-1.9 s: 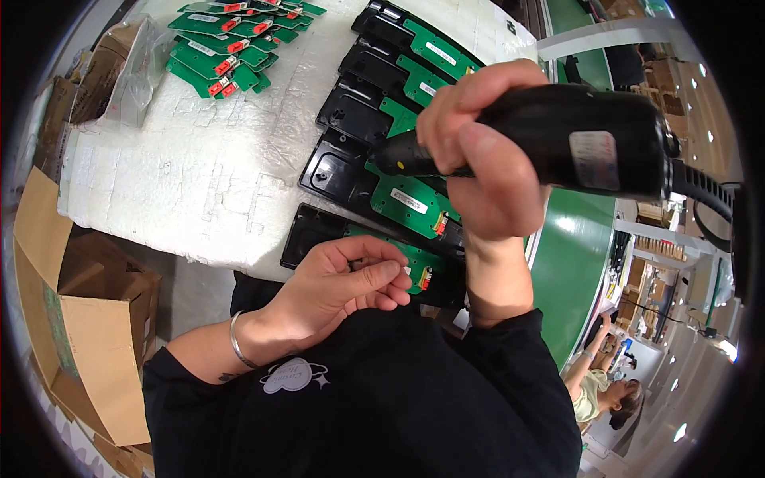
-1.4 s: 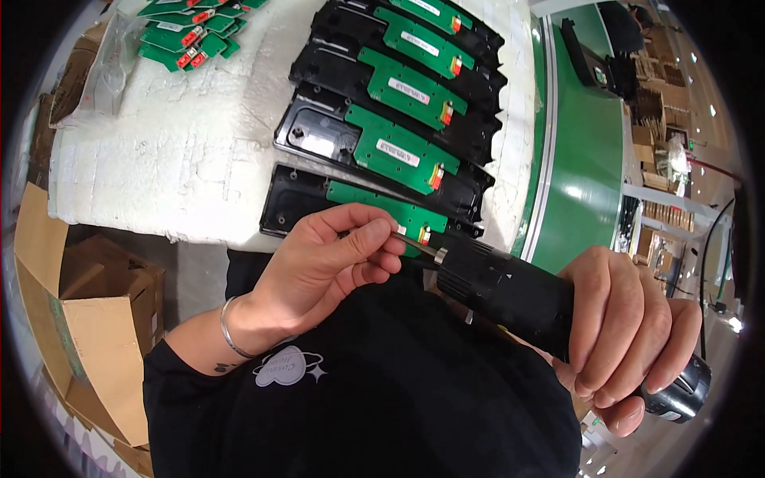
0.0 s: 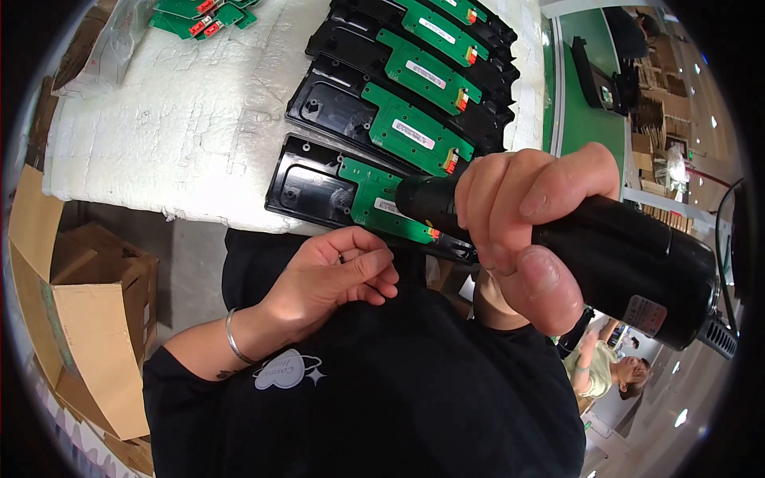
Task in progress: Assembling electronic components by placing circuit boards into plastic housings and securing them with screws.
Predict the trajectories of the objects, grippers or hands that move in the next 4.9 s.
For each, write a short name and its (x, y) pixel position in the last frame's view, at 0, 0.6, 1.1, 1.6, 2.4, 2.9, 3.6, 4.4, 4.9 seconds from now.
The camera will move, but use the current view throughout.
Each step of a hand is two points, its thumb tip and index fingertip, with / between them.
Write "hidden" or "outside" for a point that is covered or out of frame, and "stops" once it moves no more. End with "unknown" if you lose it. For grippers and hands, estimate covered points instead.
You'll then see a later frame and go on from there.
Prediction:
black corded electric screwdriver: (562, 239) (553, 323) (544, 312) (526, 286) (567, 306) (575, 295) (576, 203) (574, 288) (546, 287)
left hand: (376, 248)/(389, 259) (365, 232)/(381, 237) (372, 225)/(398, 233) (368, 262)/(388, 248) (370, 212)/(381, 217) (377, 207)/(394, 208) (379, 249)/(400, 245) (364, 217)/(383, 211) (364, 213)/(399, 208)
right hand: (524, 262)/(553, 183) (592, 432)/(640, 378) (585, 403)/(629, 337) (501, 329)/(542, 252) (618, 416)/(658, 360) (630, 389)/(663, 342) (573, 216)/(577, 140) (620, 403)/(672, 346) (595, 414)/(650, 340)

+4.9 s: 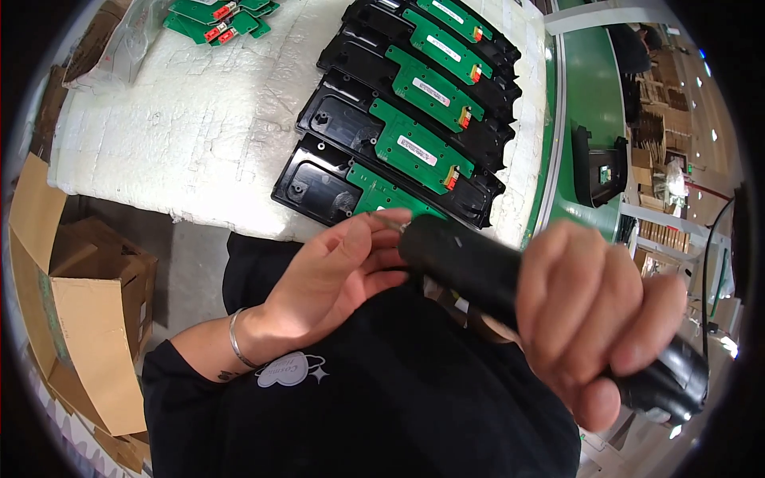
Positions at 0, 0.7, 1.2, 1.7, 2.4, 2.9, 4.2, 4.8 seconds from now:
black corded electric screwdriver: (544, 304) (538, 191) (538, 175) (560, 326) (584, 272) (568, 268) (589, 248) (588, 236)
left hand: (374, 226)/(407, 223) (373, 256)/(396, 259) (380, 265)/(388, 260) (371, 229)/(388, 232) (432, 257)/(444, 264) (411, 262)/(418, 265) (410, 257)/(426, 251) (385, 255)/(401, 261)
right hand: (586, 419)/(637, 353) (490, 203)/(498, 110) (451, 199)/(470, 110) (606, 430)/(646, 383) (588, 312)/(612, 256) (555, 292)/(577, 236) (595, 261)/(604, 213) (578, 240)/(584, 186)

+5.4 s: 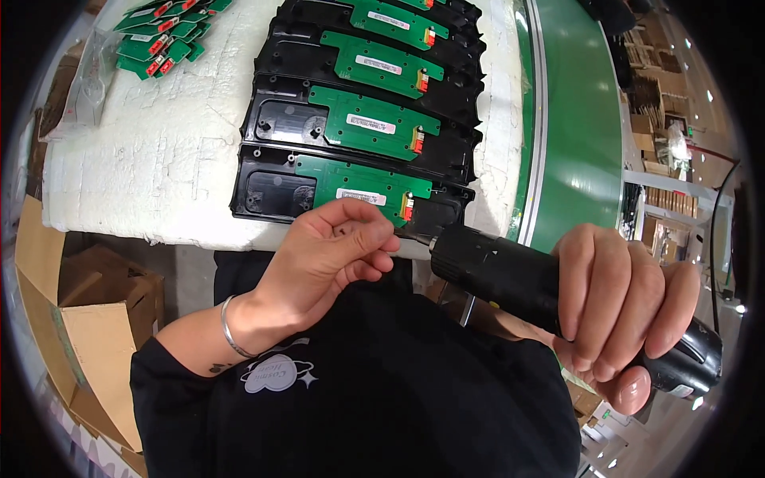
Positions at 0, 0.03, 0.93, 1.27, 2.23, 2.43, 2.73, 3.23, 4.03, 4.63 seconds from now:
black corded electric screwdriver: (568, 301) (568, 301) (560, 194) (553, 181) (531, 305) (539, 302) (560, 294) (566, 311) (550, 263) (540, 272)
left hand: (375, 223)/(385, 225) (376, 221)/(387, 222) (377, 245)/(405, 244) (350, 200)/(395, 218) (353, 187)/(419, 207) (349, 190)/(411, 208) (365, 222)/(390, 214) (363, 223)/(385, 222) (383, 245)/(405, 259) (341, 201)/(381, 200)
right hand: (615, 389)/(657, 336) (618, 388)/(659, 336) (574, 206)/(574, 133) (553, 184)/(542, 115) (544, 391)/(593, 318) (575, 386)/(621, 315) (611, 372)/(649, 314) (614, 398)/(656, 347) (559, 290)/(586, 228) (510, 288)/(533, 225)

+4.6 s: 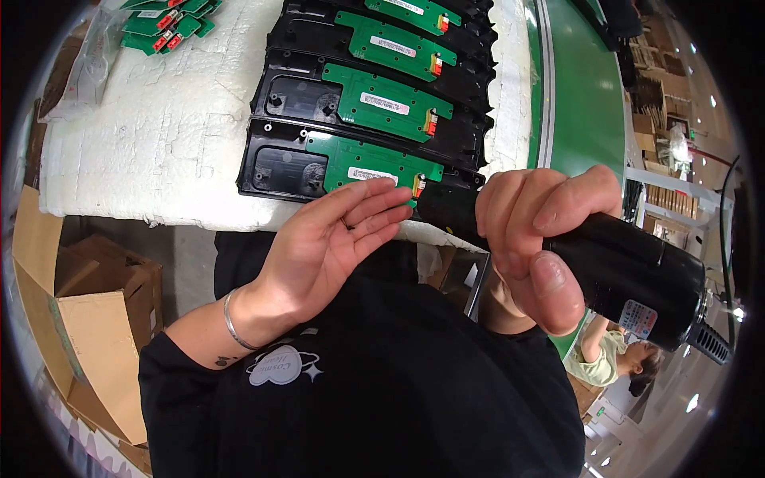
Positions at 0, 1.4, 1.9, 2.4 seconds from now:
black corded electric screwdriver: (564, 249) (617, 319) (625, 302) (626, 341)
left hand: (349, 181)/(391, 182) (328, 191)/(347, 169) (328, 166)/(359, 174) (349, 175)/(368, 187)
right hand: (534, 265)/(556, 202) (582, 353)/(611, 307) (599, 336)/(626, 286) (587, 377)/(630, 349)

